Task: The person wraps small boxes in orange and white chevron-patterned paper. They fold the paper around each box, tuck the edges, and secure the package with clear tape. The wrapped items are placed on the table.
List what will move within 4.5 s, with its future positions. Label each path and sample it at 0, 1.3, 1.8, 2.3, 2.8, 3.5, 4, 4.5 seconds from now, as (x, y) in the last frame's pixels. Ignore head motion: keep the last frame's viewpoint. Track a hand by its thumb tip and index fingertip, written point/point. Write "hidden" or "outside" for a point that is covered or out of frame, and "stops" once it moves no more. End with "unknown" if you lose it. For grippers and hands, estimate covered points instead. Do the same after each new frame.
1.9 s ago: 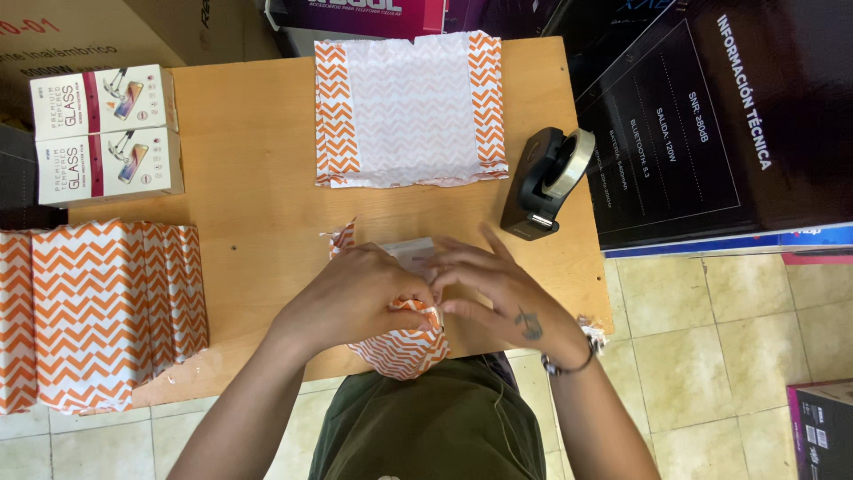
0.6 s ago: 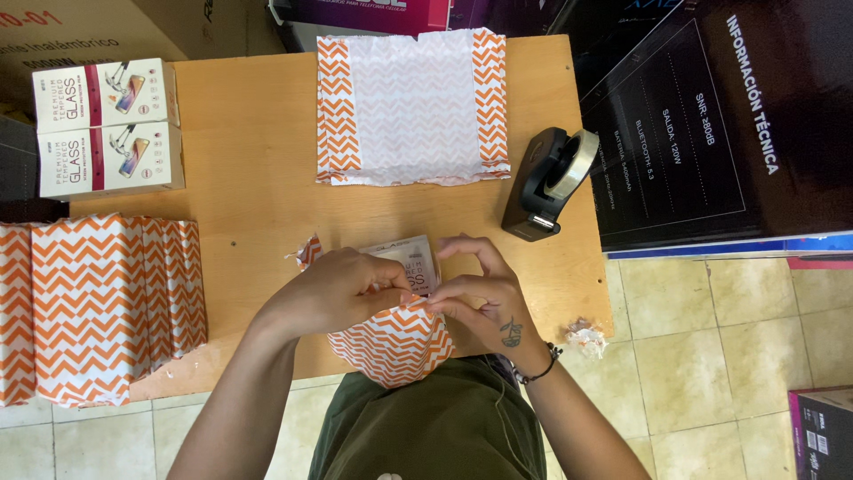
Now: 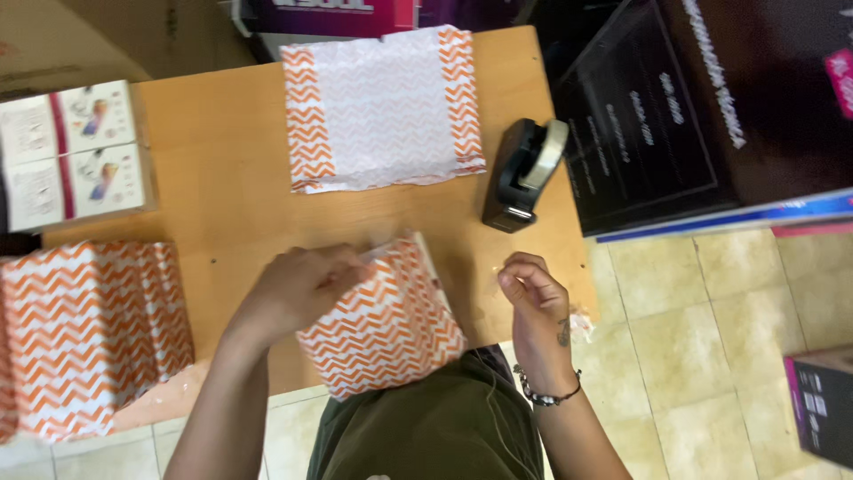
orange chevron wrapping paper sheet: (381, 320) (370, 325) (370, 282) (343, 292) (343, 323) (352, 319) (353, 321) (366, 317)
white tempered glass box: (416, 260) (416, 260) (416, 260) (440, 284) (427, 295) (431, 300) (430, 305) (410, 310)
left hand: (359, 275)/(365, 276) (348, 307)/(347, 279) (271, 291)/(257, 272) (278, 280)/(259, 220) (402, 277)/(413, 250) (394, 258)/(395, 259) (395, 271)/(394, 263) (407, 255)/(409, 254)
right hand: (499, 273)/(502, 282) (395, 283)/(377, 244) (470, 241)/(471, 242) (433, 296)/(445, 242) (431, 304)/(435, 279) (428, 304)/(433, 285) (427, 307)/(429, 288) (456, 263)/(446, 251)

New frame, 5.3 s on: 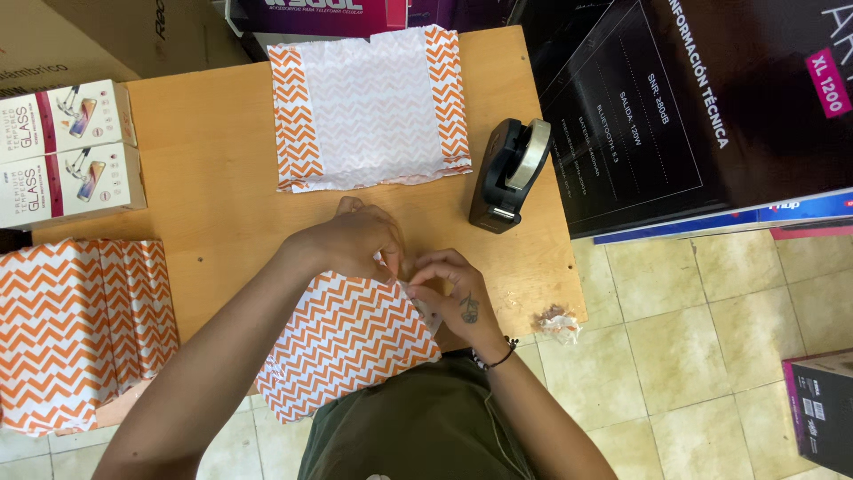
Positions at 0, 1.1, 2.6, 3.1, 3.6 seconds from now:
orange chevron wrapping paper sheet: (344, 333) (321, 309) (350, 135) (362, 112) (358, 115)
left hand: (395, 281)/(395, 280) (362, 252)/(356, 245) (257, 165)/(220, 95) (304, 163)/(287, 96) (315, 270)/(307, 250)
right hand: (409, 290)/(410, 285) (561, 324)/(576, 329) (452, 80)/(477, 52) (441, 50)/(458, 15) (444, 317)/(448, 293)

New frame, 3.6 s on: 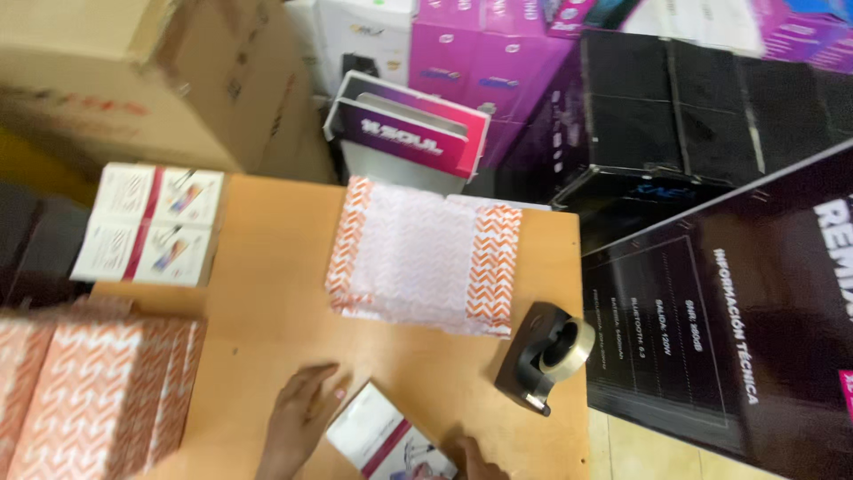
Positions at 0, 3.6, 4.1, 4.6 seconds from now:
white tempered glass box: (391, 443) (143, 205) (137, 198) (137, 198)
box wrapped in orange chevron paper: (83, 403) (83, 403) (83, 403) (65, 425)
right hand: (447, 469)/(455, 440) (191, 217)/(223, 198) (185, 229)/(185, 228) (144, 343)/(170, 324)

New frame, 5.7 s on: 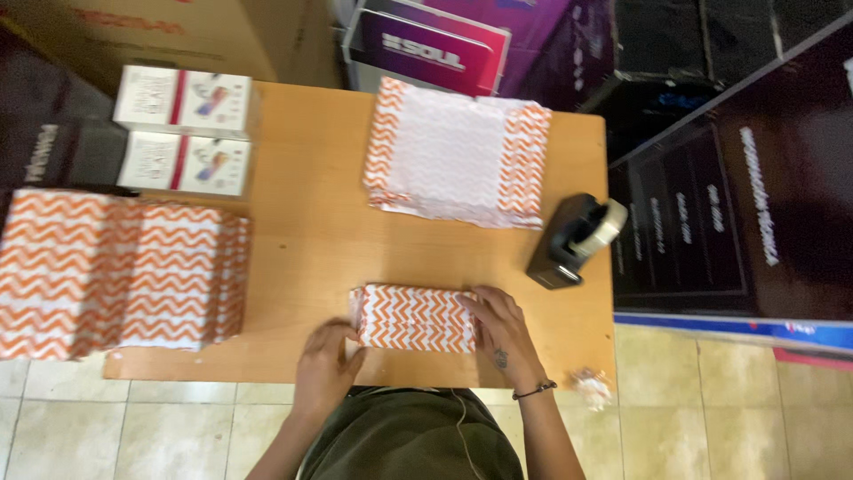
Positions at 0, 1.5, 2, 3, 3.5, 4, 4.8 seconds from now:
box wrapped in orange chevron paper: (414, 319) (432, 347) (435, 356) (428, 358) (428, 354) (431, 353) (489, 336)
left hand: (363, 351)/(355, 340) (463, 378)/(509, 308) (472, 383)/(527, 320) (482, 368)/(509, 306) (479, 378)/(506, 309) (504, 365)/(497, 306) (505, 390)/(476, 290)
right hand: (476, 315)/(460, 298) (521, 358)/(522, 345) (533, 363)/(536, 370) (527, 345)/(529, 347) (534, 357)/(534, 356) (525, 345)/(524, 344) (557, 339)/(551, 342)

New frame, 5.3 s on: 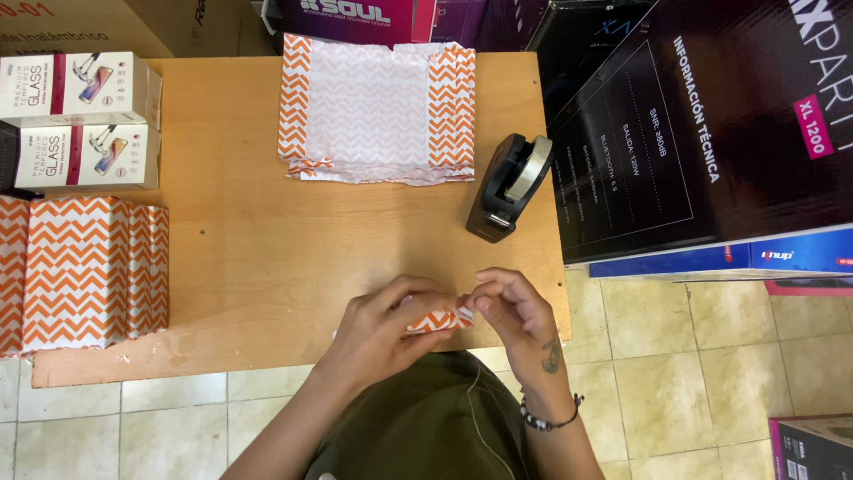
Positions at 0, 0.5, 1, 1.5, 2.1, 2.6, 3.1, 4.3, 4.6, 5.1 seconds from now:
box wrapped in orange chevron paper: (429, 316) (442, 316) (441, 300) (449, 301) (417, 279) (400, 296) (415, 308) (414, 291) (407, 297) (401, 298)
left hand: (450, 331)/(450, 305) (458, 323)/(449, 327) (448, 306)/(467, 292) (464, 307)/(471, 297) (433, 272)/(429, 253) (394, 267)/(381, 244) (369, 258)/(376, 257) (361, 291)/(351, 251) (403, 313)/(397, 270) (412, 296)/(397, 295)
right hand: (482, 297)/(478, 279) (497, 314)/(521, 300) (475, 334)/(478, 333) (488, 371)/(469, 366) (526, 331)/(548, 325) (552, 367)/(558, 338) (457, 329)/(462, 298) (448, 291)/(452, 278) (434, 288)/(443, 277) (431, 286)/(440, 278)

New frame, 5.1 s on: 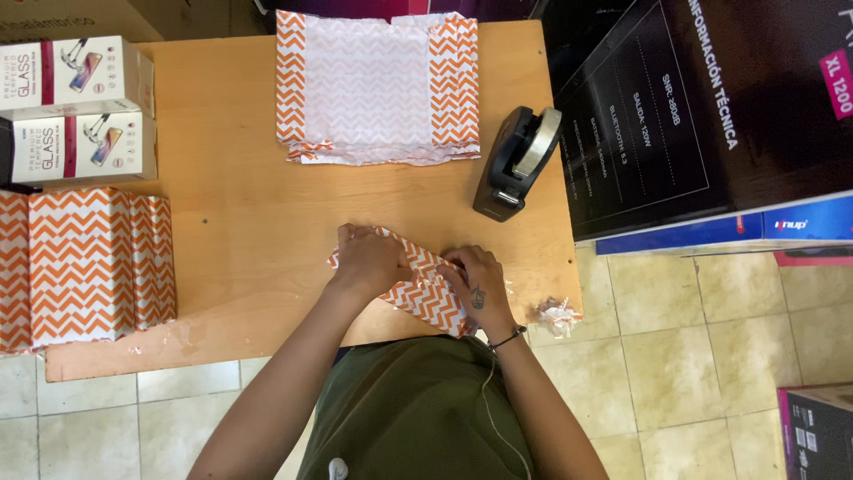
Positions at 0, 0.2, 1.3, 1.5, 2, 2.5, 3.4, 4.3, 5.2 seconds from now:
box wrapped in orange chevron paper: (407, 280) (406, 280) (403, 276) (403, 275) (411, 277) (408, 272) (398, 273) (378, 276) (385, 270)
left hand: (417, 277)/(402, 278) (409, 280)/(403, 277) (429, 299)/(403, 272) (430, 299)/(403, 274) (431, 302)/(403, 272) (427, 301)/(399, 272) (425, 325)/(424, 291) (423, 287)/(409, 280) (426, 279)/(413, 273)
right hand: (437, 267)/(445, 259) (436, 268)/(445, 259) (418, 275)/(420, 272) (417, 277)/(419, 276) (478, 279)/(485, 280) (552, 318)/(560, 324) (465, 298)/(473, 273) (455, 298)/(452, 296) (584, 282)/(582, 283)

